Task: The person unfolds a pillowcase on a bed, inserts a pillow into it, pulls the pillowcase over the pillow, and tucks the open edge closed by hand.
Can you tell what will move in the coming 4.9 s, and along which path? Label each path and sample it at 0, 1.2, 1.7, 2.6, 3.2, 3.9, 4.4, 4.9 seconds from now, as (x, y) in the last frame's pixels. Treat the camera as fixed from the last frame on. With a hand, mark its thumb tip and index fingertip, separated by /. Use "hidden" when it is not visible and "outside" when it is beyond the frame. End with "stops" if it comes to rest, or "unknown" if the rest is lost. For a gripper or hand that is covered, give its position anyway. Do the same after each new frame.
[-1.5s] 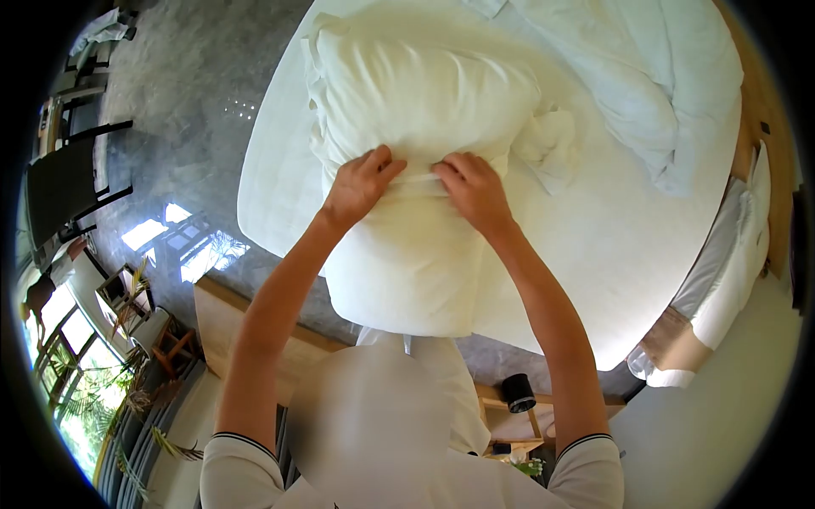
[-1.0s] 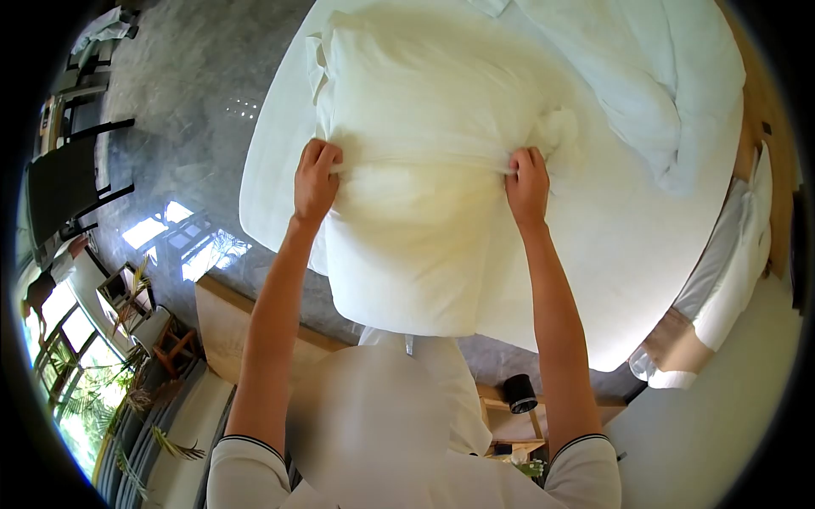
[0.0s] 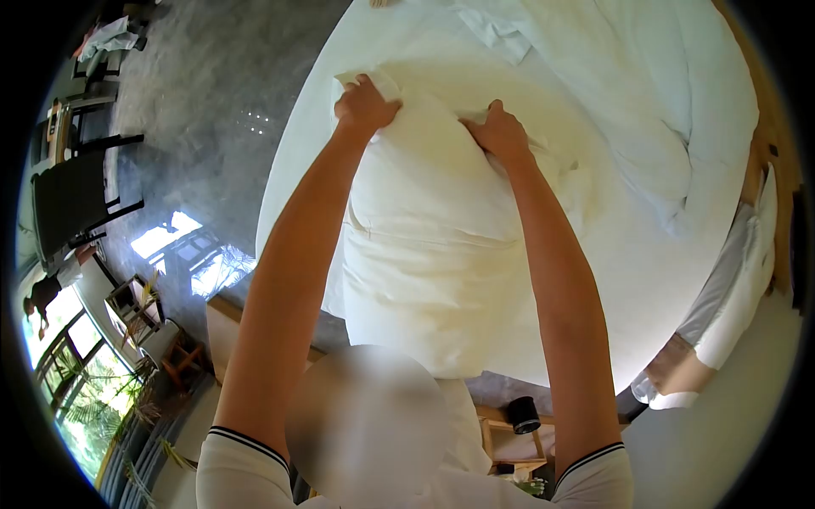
white pillow: (423, 267) (432, 243) (442, 241) (438, 284) (428, 291) (428, 286) (424, 280) (418, 282)
white pillowcase: (430, 155) (462, 109) (458, 116) (459, 156) (449, 157) (447, 164) (450, 166) (436, 152)
left hand: (402, 104)/(362, 85) (423, 64)/(409, 78) (402, 69)/(366, 41) (426, 240)/(434, 208) (367, 210)/(378, 205) (348, 239)/(356, 235) (345, 234)/(350, 228) (393, 235)/(409, 223)
right hand: (462, 117)/(485, 114) (560, 57)/(548, 39) (529, 82)/(557, 54) (478, 247)/(486, 208) (485, 228)/(481, 223) (524, 226)/(529, 224) (525, 244)/(528, 239) (458, 237)/(461, 220)

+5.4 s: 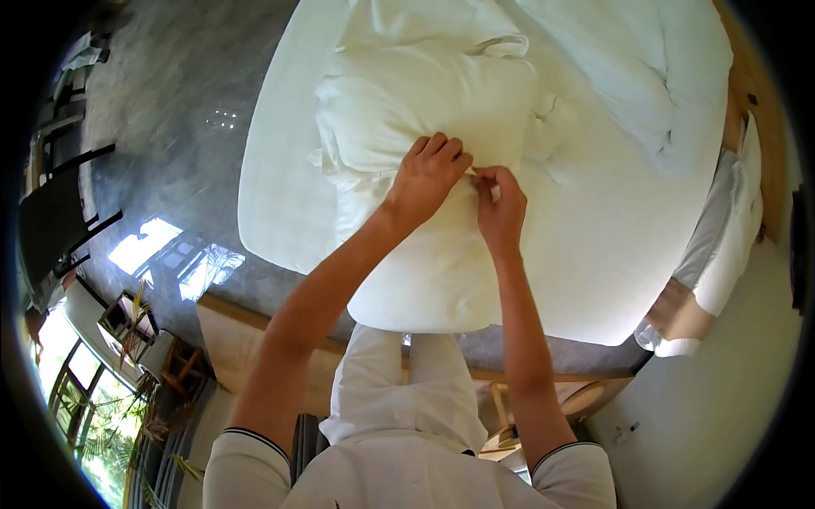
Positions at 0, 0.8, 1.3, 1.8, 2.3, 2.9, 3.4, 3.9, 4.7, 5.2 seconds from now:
white pillow: (427, 235) (437, 226) (517, 276) (457, 257) (400, 264) (327, 231) (322, 229) (383, 232) (388, 232) (418, 226)
white pillowcase: (427, 95) (435, 95) (555, 88) (454, 51) (402, 66) (329, 95) (331, 110) (386, 115) (375, 111) (403, 103)
left hand: (451, 169)/(461, 164) (496, 165)/(503, 156) (485, 195)/(491, 195) (421, 100)/(439, 75) (334, 148)/(348, 132) (247, 167)/(245, 158) (274, 161)/(253, 143) (340, 175)/(299, 131) (336, 188)/(341, 158) (415, 152)/(433, 130)
right hand: (479, 180)/(478, 174) (482, 183)/(489, 169) (489, 266)/(516, 197) (385, 202)/(412, 126) (353, 163)/(350, 114) (397, 196)/(407, 165) (373, 152)/(389, 132) (485, 149)/(512, 121) (449, 188)/(449, 143) (502, 174)/(492, 147)

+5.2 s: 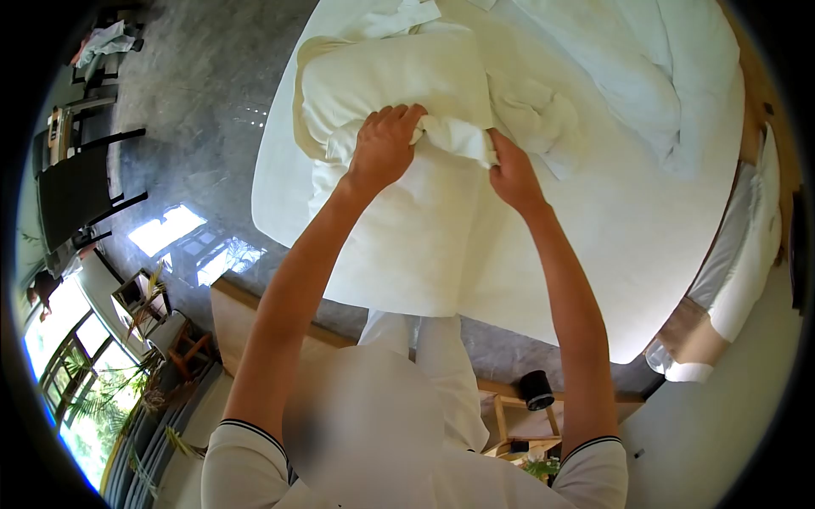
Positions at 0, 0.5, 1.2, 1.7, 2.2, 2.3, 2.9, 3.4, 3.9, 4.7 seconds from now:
white pillow: (405, 204) (402, 220) (391, 225) (375, 219) (387, 228) (386, 225) (387, 229) (390, 232) (392, 231) (382, 237)
white pillowcase: (395, 92) (414, 99) (403, 114) (391, 110) (393, 120) (390, 115) (397, 120) (410, 120) (406, 121) (404, 126)
left hand: (405, 135)/(422, 115) (428, 167)/(439, 149) (323, 179)/(327, 152) (336, 193)/(321, 146) (345, 192)/(347, 184) (342, 190)/(343, 187) (350, 193)/(348, 190) (351, 182)/(351, 179) (348, 182)/(351, 169) (335, 171)/(326, 176)
right hand: (492, 160)/(480, 133) (446, 223)/(451, 187) (463, 193)/(460, 165) (430, 196)/(440, 156) (425, 200)/(435, 165) (425, 191)/(435, 160) (430, 181)/(442, 172) (436, 198)/(450, 186) (440, 196)/(451, 188) (462, 184)/(465, 188)

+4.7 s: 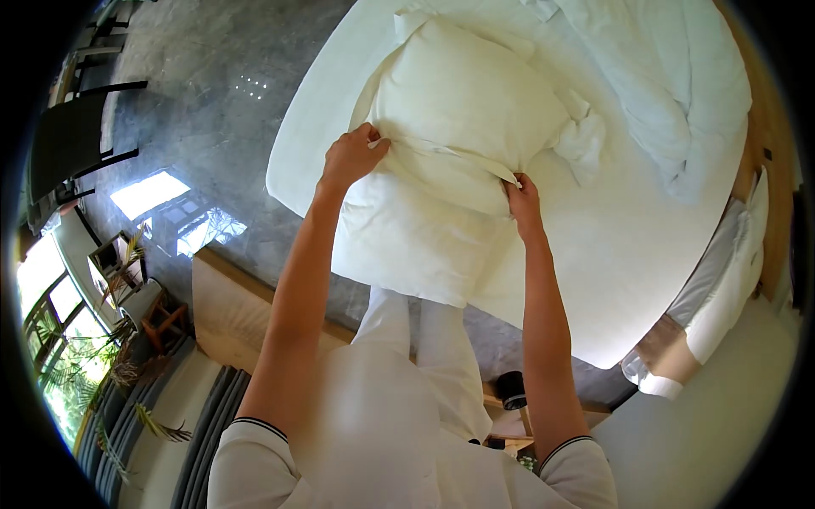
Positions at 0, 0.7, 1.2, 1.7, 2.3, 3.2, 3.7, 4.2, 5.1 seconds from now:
white pillow: (420, 214) (425, 207) (431, 200) (438, 197) (442, 190) (413, 150) (450, 156) (462, 161) (471, 183)
white pillowcase: (461, 108) (466, 98) (468, 94) (478, 97) (502, 58) (445, 53) (457, 65) (462, 66) (467, 90)
left hand: (385, 139)/(371, 143) (390, 162)/(399, 149) (415, 123)/(412, 108) (413, 117)/(395, 106) (422, 97)/(432, 104) (378, 107)/(344, 108) (405, 111)/(371, 77) (405, 115)/(407, 114) (525, 128)/(539, 120)
right hand: (503, 175)/(503, 179) (497, 191)/(497, 170) (517, 145)/(545, 149) (529, 160)/(525, 153) (447, 116)/(500, 66) (484, 132)/(500, 146) (525, 120)/(564, 105) (411, 139)/(426, 107) (519, 167)/(533, 135)

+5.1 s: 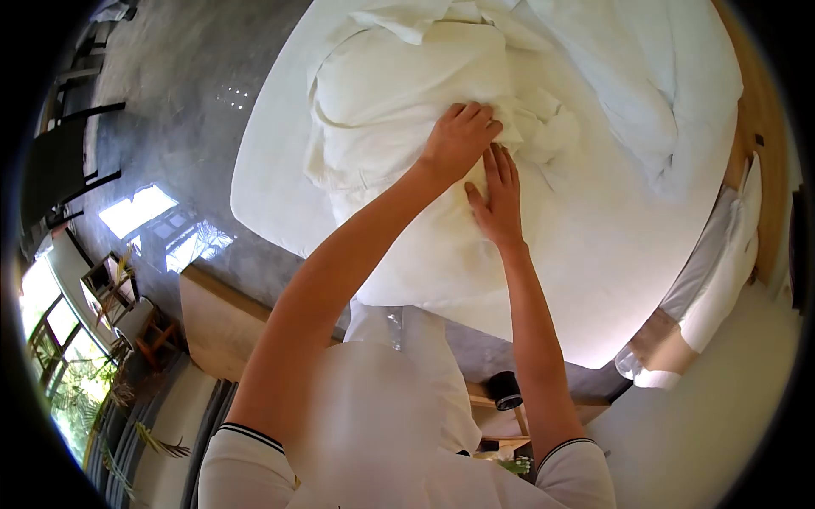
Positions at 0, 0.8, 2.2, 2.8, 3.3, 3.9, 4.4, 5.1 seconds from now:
white pillow: (420, 204) (419, 214) (400, 222) (399, 198) (382, 206) (385, 208) (402, 228) (422, 223)
white pillowcase: (410, 102) (420, 105) (387, 107) (383, 96) (371, 98) (369, 110) (390, 120) (417, 114)
left hand: (478, 137)/(493, 127) (493, 185)/(495, 179) (348, 216)/(346, 183) (359, 180)/(351, 183) (330, 184)/(308, 158) (350, 194)/(345, 188) (369, 223)/(347, 189) (390, 193)/(385, 182)
right hand: (473, 181)/(487, 145) (438, 142)/(458, 122) (368, 213)/(356, 188) (361, 174)/(361, 179) (353, 191)/(347, 183) (343, 199)/(328, 190) (389, 206)/(375, 186) (413, 201)/(406, 191)

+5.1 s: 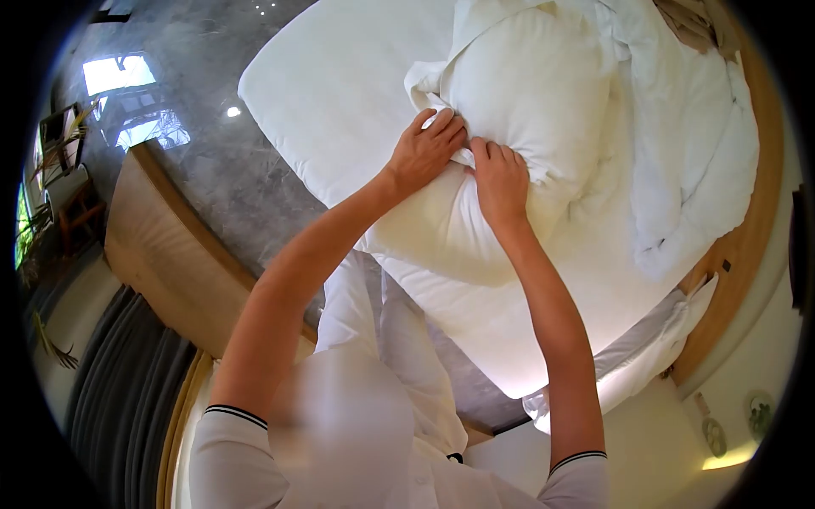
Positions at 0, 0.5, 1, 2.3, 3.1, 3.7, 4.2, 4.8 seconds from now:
white pillow: (471, 191) (482, 169) (477, 169) (497, 181) (492, 166) (503, 179) (505, 173) (515, 172)
white pillowcase: (528, 89) (530, 70) (523, 70) (540, 89) (535, 73) (541, 80) (557, 85) (559, 88)
left hand: (448, 145)/(453, 131) (467, 123)/(465, 120) (424, 111)/(426, 106) (483, 180)/(504, 145) (492, 128)/(493, 131) (484, 133)/(485, 135) (545, 169)/(563, 170) (551, 189)/(559, 178)
right hand: (473, 165)/(477, 151) (501, 134)/(501, 134) (504, 151)/(517, 144) (515, 177)/(535, 165) (522, 142)/(527, 147) (556, 178)/(566, 174) (561, 190)/(568, 183) (554, 186)/(558, 192)

